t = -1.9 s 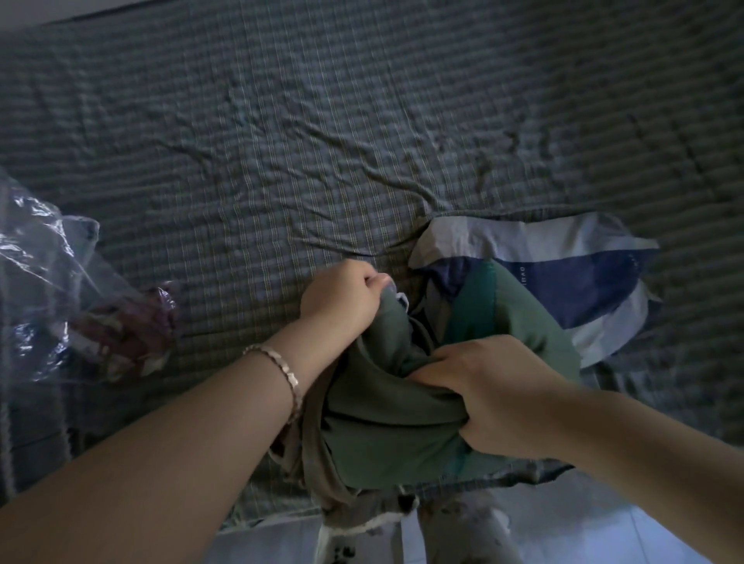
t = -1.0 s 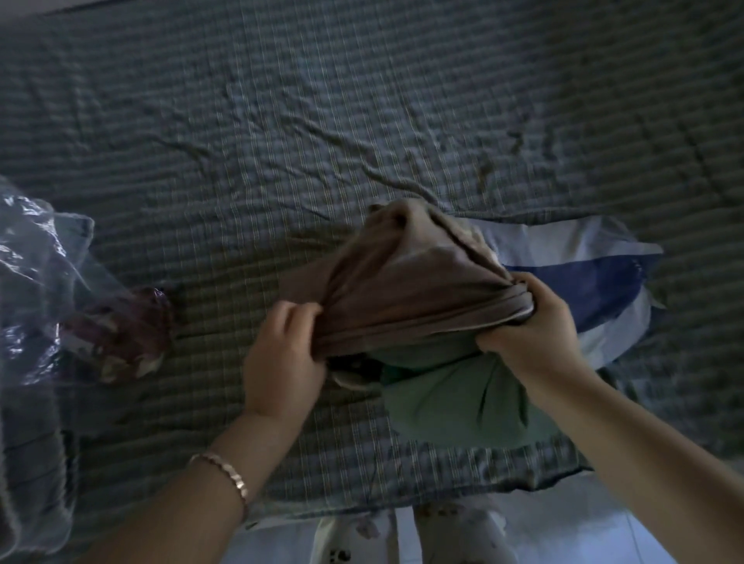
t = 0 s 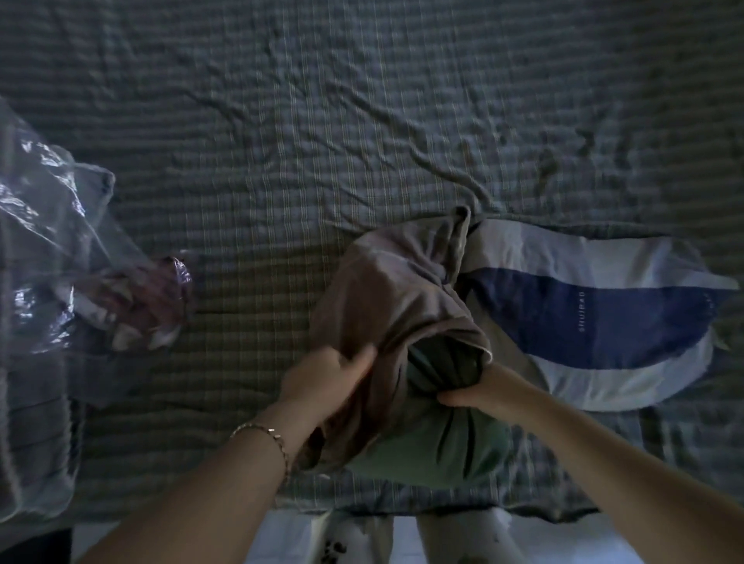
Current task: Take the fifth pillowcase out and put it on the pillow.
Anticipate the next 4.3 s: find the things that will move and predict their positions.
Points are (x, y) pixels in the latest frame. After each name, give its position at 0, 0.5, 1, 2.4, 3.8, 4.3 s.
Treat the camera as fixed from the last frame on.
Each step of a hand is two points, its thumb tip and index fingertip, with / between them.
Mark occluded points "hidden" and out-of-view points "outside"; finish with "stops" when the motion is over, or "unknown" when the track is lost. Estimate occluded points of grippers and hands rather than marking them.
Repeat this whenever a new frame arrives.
green pillow: (430, 413) (415, 415) (427, 395) (382, 391) (383, 392) (380, 374)
brown plaid pillowcase: (389, 302) (409, 287) (415, 275) (369, 267) (377, 276) (375, 258)
left hand: (377, 353)/(356, 385) (385, 258)/(386, 261) (427, 320)/(408, 283) (357, 344)/(359, 346) (387, 199)/(369, 176) (328, 151)/(319, 150)
right hand: (431, 406)/(444, 368) (424, 407)/(442, 362) (464, 343)/(459, 352) (468, 369)/(478, 359) (447, 297)/(456, 284) (421, 294)/(428, 301)

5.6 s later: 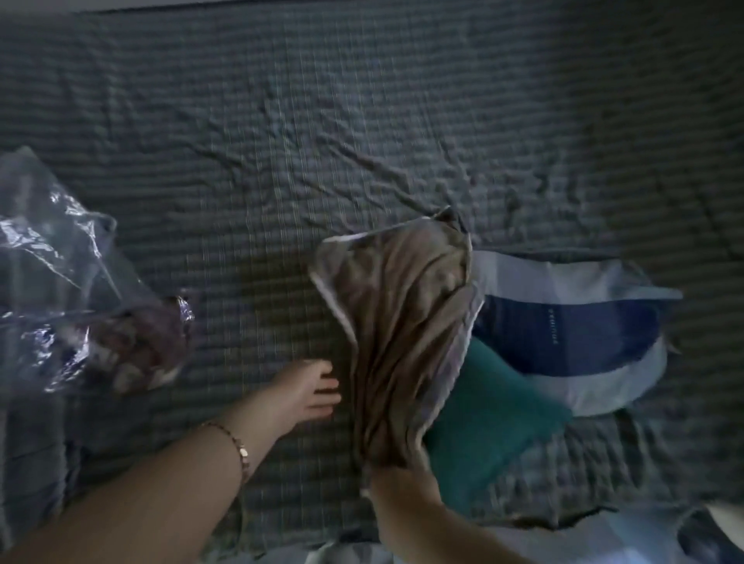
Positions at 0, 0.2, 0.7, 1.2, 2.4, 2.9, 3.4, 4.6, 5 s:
green pillow: (482, 419) (473, 477) (503, 451) (519, 453) (503, 457) (493, 483) hidden hidden (422, 403)
brown plaid pillowcase: (401, 326) (394, 347) (405, 343) (417, 340) (416, 347) (415, 344) (440, 384) hidden (381, 295)
left hand: (332, 365)/(336, 366) (339, 356)/(337, 349) (392, 341)/(390, 345) (434, 364)/(434, 362) (326, 241)/(318, 242) (469, 514)/(447, 451) (457, 453)/(448, 440) unknown
right hand: (338, 477)/(380, 472) (402, 367)/(395, 355) (450, 370)/(447, 355) (467, 346)/(456, 314) (513, 367)/(496, 341) (506, 405)/(525, 390) (546, 421)/(556, 392) unknown

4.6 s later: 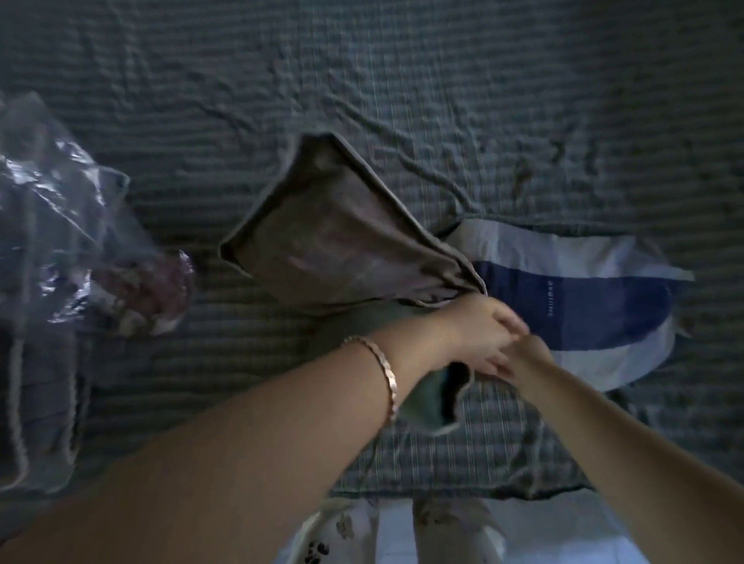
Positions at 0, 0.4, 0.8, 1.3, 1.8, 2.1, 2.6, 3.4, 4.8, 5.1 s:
green pillow: hidden (409, 356) (416, 345) (417, 345) (396, 346) (422, 331) (390, 351) (377, 413) (389, 389) (403, 396)
brown plaid pillowcase: hidden (374, 258) (372, 257) (363, 251) (346, 262) (350, 266) (333, 278) (360, 299) (373, 298) (386, 298)

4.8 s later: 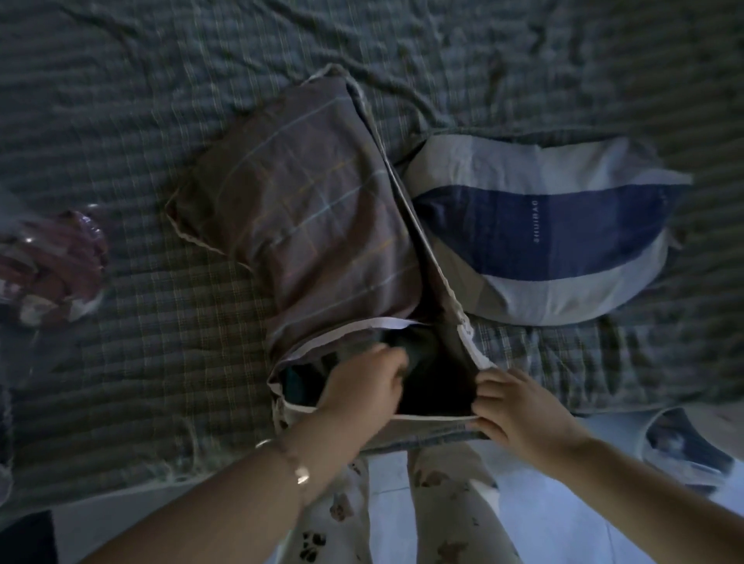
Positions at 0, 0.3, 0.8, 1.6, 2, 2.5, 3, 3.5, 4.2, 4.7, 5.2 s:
green pillow: (349, 361) (372, 359) (440, 345) (340, 348) (340, 348) (340, 348) hidden hidden hidden hidden hidden
brown plaid pillowcase: (325, 244) (334, 241) (344, 239) (359, 249) (354, 246) (352, 255) (335, 258) (340, 255) (214, 296) hidden hidden
left hand: (404, 368)/(406, 355) (431, 358)/(426, 347) (496, 386)/(494, 386) (317, 379)/(320, 388) (305, 386)/(316, 389) (291, 396)/(298, 395) (405, 391)/(394, 360) (364, 379)/(300, 384) outside unknown
right hand: (467, 430)/(486, 435) (477, 451)/(492, 437) (497, 384)/(512, 387) (341, 385)/(334, 377) (306, 394)/(313, 382) (334, 374)/(332, 374) (438, 345)/(429, 349) (425, 351)/(464, 339) outside unknown

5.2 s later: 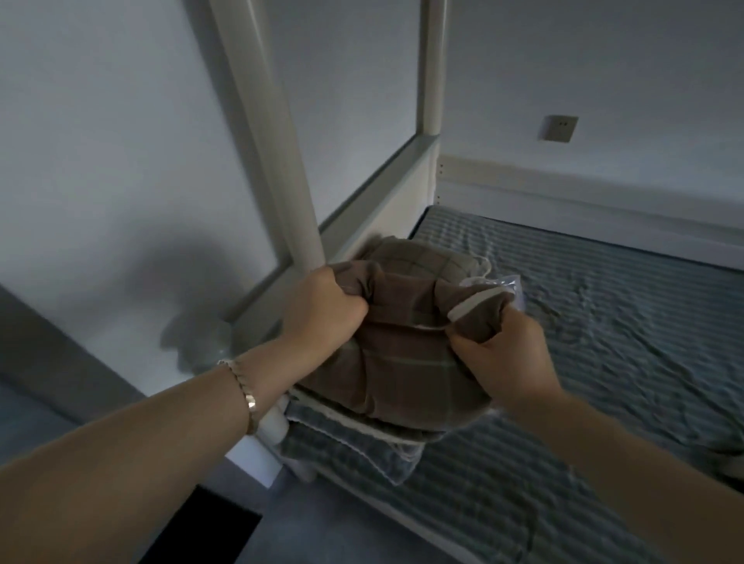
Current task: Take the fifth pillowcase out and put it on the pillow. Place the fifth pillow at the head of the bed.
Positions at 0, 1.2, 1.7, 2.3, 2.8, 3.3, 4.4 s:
brown plaid pillowcase: (395, 355) (383, 305) (385, 326) (395, 277) (392, 306) stops
left hand: (354, 299)/(363, 293) (361, 250)/(355, 257) (360, 281)/(341, 278) (384, 202)/(374, 202) (413, 263)/(417, 246) (398, 296)/(401, 285) (368, 316)/(345, 310)
right hand: (449, 330)/(463, 313) (409, 275)/(431, 290) (401, 337)/(430, 346) (420, 239)/(444, 238) (415, 256)/(426, 242) (403, 288)/(424, 278) (427, 440)/(423, 449)

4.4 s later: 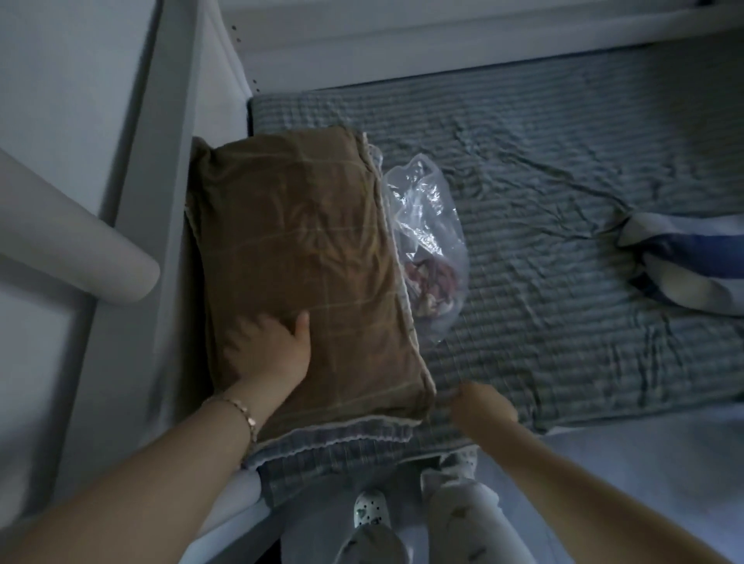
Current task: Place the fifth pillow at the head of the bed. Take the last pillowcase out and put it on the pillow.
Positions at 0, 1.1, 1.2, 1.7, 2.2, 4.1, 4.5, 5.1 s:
clear plastic bag: (427, 244) (495, 300) (510, 303) (528, 287) (511, 294) (510, 261) (586, 162) (586, 162)
red and cream floral pillowcase: (431, 286) (431, 286) (431, 286) (431, 286) (462, 297) outside outside (706, 258)
left hand: (300, 314)/(256, 319) (476, 232)/(484, 211) (475, 236)/(494, 197) (498, 247)/(532, 196) (489, 241)/(513, 194) (457, 202)/(448, 187) outside outside
right hand: (460, 409)/(458, 419) (581, 302)/(567, 310) (589, 306)/(572, 309) (476, 290)/(483, 277) (458, 287)/(464, 278) outside outside outside

